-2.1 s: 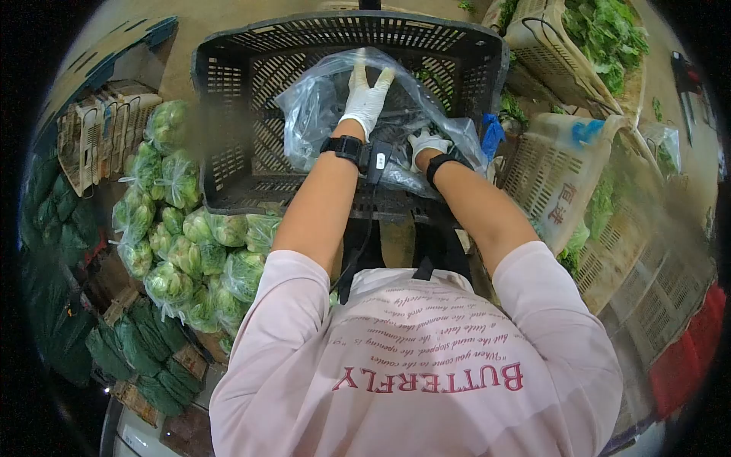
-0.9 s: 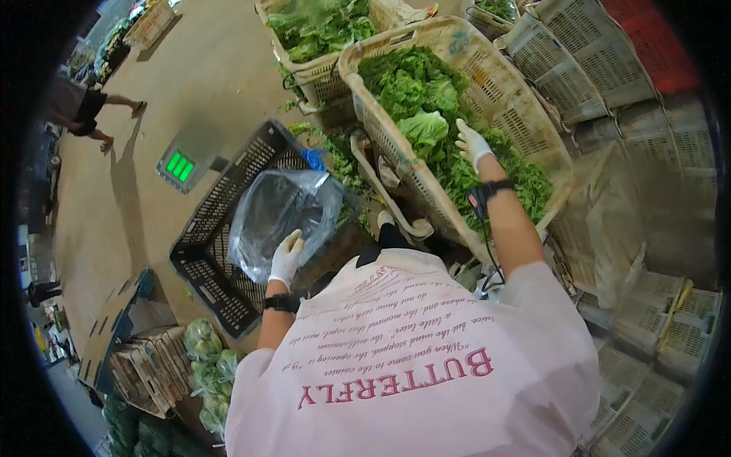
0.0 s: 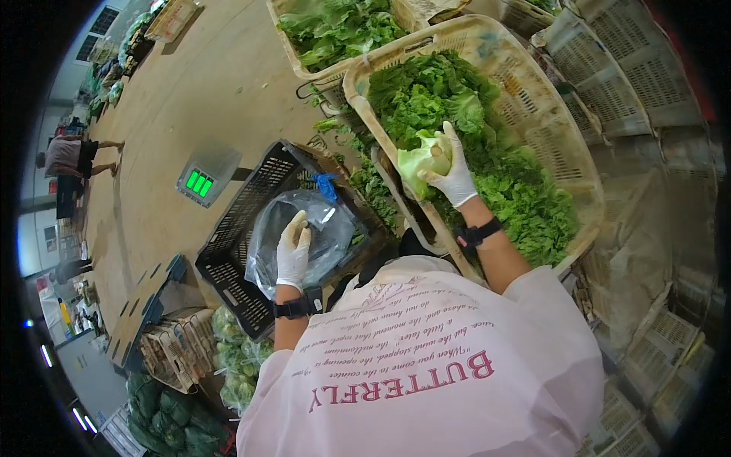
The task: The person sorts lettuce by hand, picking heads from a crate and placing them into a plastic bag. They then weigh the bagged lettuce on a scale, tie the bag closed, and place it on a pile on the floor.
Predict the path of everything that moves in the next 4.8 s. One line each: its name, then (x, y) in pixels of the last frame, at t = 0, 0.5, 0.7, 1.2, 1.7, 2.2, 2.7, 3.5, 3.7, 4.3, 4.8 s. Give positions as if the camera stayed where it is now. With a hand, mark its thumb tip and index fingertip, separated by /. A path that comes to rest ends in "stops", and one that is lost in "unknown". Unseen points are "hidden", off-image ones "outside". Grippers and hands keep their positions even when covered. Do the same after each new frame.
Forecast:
green lettuce head: (424, 163) (448, 149) (347, 209) (309, 205) (310, 214) stops
green lettuce head: hidden hidden hidden hidden (455, 207) (471, 208) (495, 178) (408, 204) (382, 200) (354, 230) (362, 232)
left hand: (306, 227)/(303, 214) (250, 273)/(219, 272) (257, 277)/(231, 292) (265, 280)/(269, 274) (249, 286)/(234, 286) (275, 232)/(260, 225) (413, 188)/(412, 165) (393, 186)/(389, 149) (373, 187)/(362, 160) (337, 212)/(329, 190) (338, 222)/(342, 195)
right hand: (421, 167)/(450, 121) (480, 120)/(460, 115) (353, 177)/(333, 171) (298, 191)/(306, 200) (445, 173)/(456, 151) (472, 220)/(480, 192) (510, 181)/(494, 171) (402, 152)/(397, 139) (377, 165)/(366, 142) (347, 190)/(335, 180) (356, 182)/(347, 178)

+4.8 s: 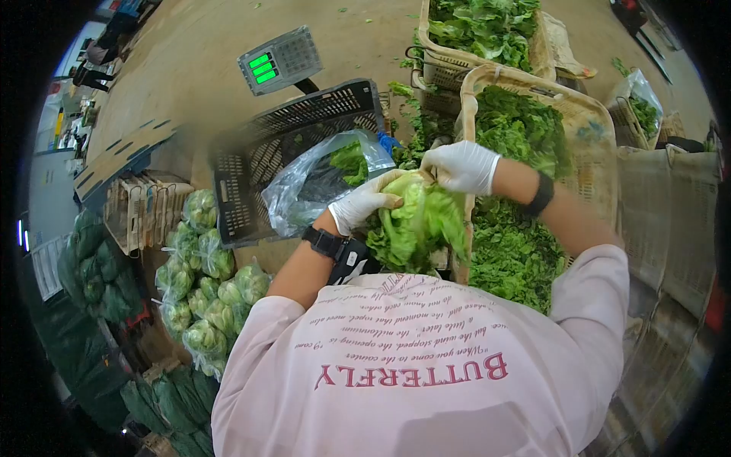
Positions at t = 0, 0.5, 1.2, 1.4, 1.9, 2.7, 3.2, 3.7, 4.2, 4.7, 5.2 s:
clear plastic bag: (320, 181) (320, 181) (311, 191) (323, 180) (306, 186) (314, 160) (327, 171) (319, 181) (321, 179) (298, 173) (298, 173)
green lettuce head: (411, 219) (372, 192) (302, 179) (303, 191) (319, 186) (310, 179) (305, 189) (288, 178) (297, 176) stops
left hand: (401, 198)/(413, 174) (323, 159)/(364, 149) (277, 199)/(282, 200) (258, 192)/(262, 188) (258, 213)/(259, 206) (279, 191)/(272, 184) (266, 199)/(248, 185) (253, 202)/(257, 199) (247, 203)/(245, 194) (263, 164)/(243, 148) (329, 148)/(319, 125)
right hand: (439, 174)/(431, 164) (448, 79)/(439, 54) (311, 190)/(294, 146) (311, 196)/(287, 177) (299, 176)/(301, 167) (301, 177)/(305, 148) (296, 189)/(296, 173) (275, 181)/(278, 159) (321, 202)/(318, 194) (558, 301)/(559, 299) (571, 183)/(563, 188)

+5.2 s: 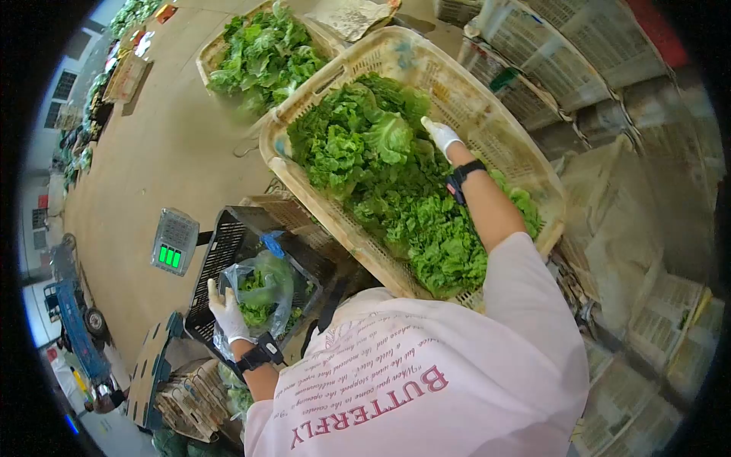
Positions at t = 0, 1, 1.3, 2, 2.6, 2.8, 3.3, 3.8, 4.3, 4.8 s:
green lettuce head: (389, 137) (395, 150) (397, 169) (332, 167) (229, 187) (207, 195) (179, 203) (177, 213) (222, 220) (273, 237)
loose lettuce leaf: hidden hidden hidden hidden (261, 38) (170, 105) hidden hidden hidden hidden
left hand: (228, 287)/(213, 277) (246, 287)/(235, 276) (250, 280)/(240, 270) (304, 205)/(348, 184) (204, 227)/(234, 188) (194, 226)/(209, 196) (163, 239)/(182, 202) (168, 250)/(183, 214) (182, 260)/(209, 228) (215, 295)/(212, 277)
right hand: (421, 116)/(427, 125) (393, 114)/(407, 119) (414, 144)/(431, 141) (362, 253)/(366, 216) (268, 93)/(276, 80) (201, 141)/(212, 107) (191, 192)/(192, 191) (192, 249)/(171, 244) (239, 264)/(170, 248) (243, 223)/(243, 218)

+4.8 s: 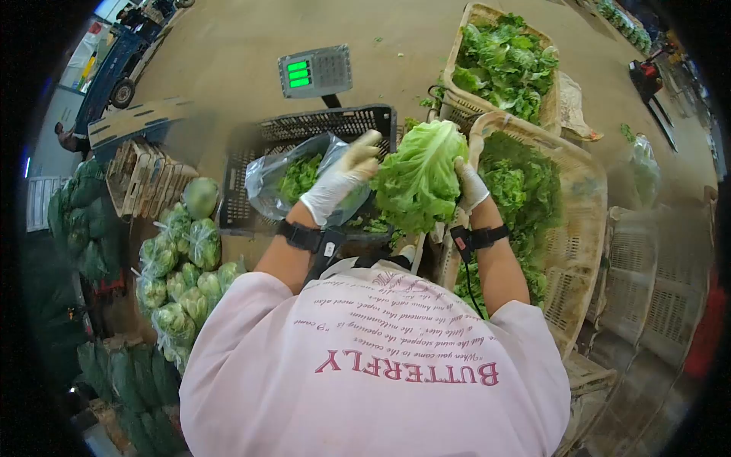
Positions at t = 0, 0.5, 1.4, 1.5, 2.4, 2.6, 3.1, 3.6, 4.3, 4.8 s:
clear plastic bag: (297, 178) (297, 178) (323, 190) (318, 190) (321, 194) (318, 193) (318, 192) (305, 189) stops
green lettuce head: (420, 175) (392, 198) (353, 192) (338, 188) (342, 192) stops
green lettuce head: (504, 193) (504, 193) (504, 193) (504, 193) (504, 193) (504, 198) (491, 214) (527, 243) (417, 183) (362, 188)
left hand: (373, 157)/(376, 141) (255, 172)/(213, 163) (231, 179)/(241, 167) (228, 178)/(239, 166) (249, 184)/(240, 181) (247, 182)/(243, 180) (258, 170)/(256, 168) (288, 140)/(273, 129) (410, 166)/(410, 134) (325, 170)/(351, 139)
right hand: (459, 153)/(439, 143) (401, 184)/(378, 184) (372, 178)/(373, 183) (377, 169)/(375, 170) (491, 181)/(521, 167) (491, 188)/(513, 177) (487, 220)/(514, 204) (516, 258)/(514, 247) (477, 196)/(491, 169) (500, 52)/(522, 46)

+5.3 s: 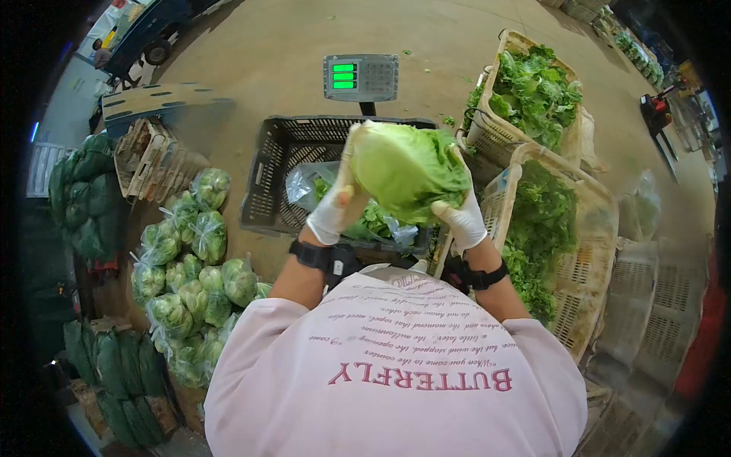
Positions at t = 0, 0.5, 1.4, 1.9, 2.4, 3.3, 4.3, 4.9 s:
clear plastic bag: (326, 194) (326, 194) (330, 199) (341, 197) (335, 200) (357, 196) (341, 205) (339, 205)
green lettuce head: (408, 171) (408, 204) (325, 207) (331, 199) (334, 198) (365, 195) hidden hidden
left hand: (361, 186)/(357, 127) (347, 194)/(341, 163) (272, 202)/(287, 188) (281, 206)/(287, 189) (276, 184)/(259, 155) (296, 217)/(297, 213) (334, 187)/(343, 197) (329, 184)/(337, 195)
right hand: (436, 204)/(444, 151) (427, 204)/(411, 199) (321, 216)/(315, 189) (393, 169)/(403, 160) (512, 261)/(511, 254) (401, 204)/(408, 206) (370, 189)/(370, 189) (392, 176)/(395, 183)

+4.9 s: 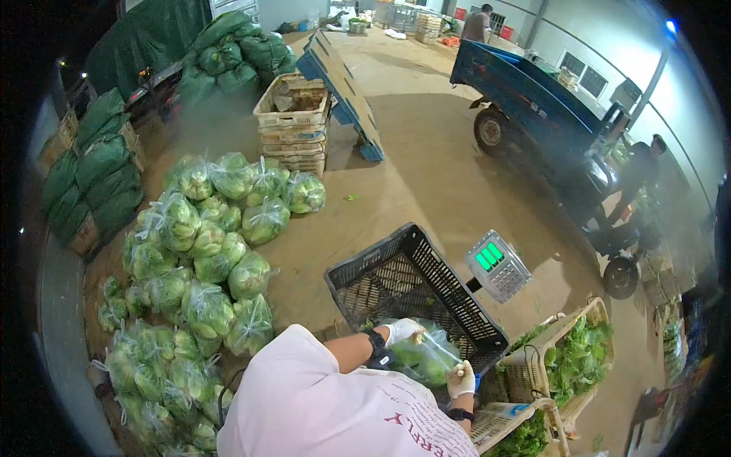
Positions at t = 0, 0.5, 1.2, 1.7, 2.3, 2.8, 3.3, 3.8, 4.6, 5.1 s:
clear plastic bag: (423, 352) (420, 349) (412, 348) (407, 345) (421, 342) (412, 337) (450, 396) outside (123, 455) hidden
left hand: (423, 328)/(419, 338) (406, 328)/(404, 343) (429, 342)/(441, 340) (428, 360)/(431, 359) (412, 352)/(405, 362) (387, 371)/(385, 373) (382, 322)/(388, 320) (337, 427)/(343, 424) outside/(313, 456) (320, 399)/(315, 397)
right hand: (463, 360)/(462, 367) (464, 364)/(465, 365) (427, 358)/(439, 338) (424, 364)/(423, 361) (455, 353)/(451, 352) (451, 345)/(449, 347) (374, 447)/(380, 455) outside outside outside

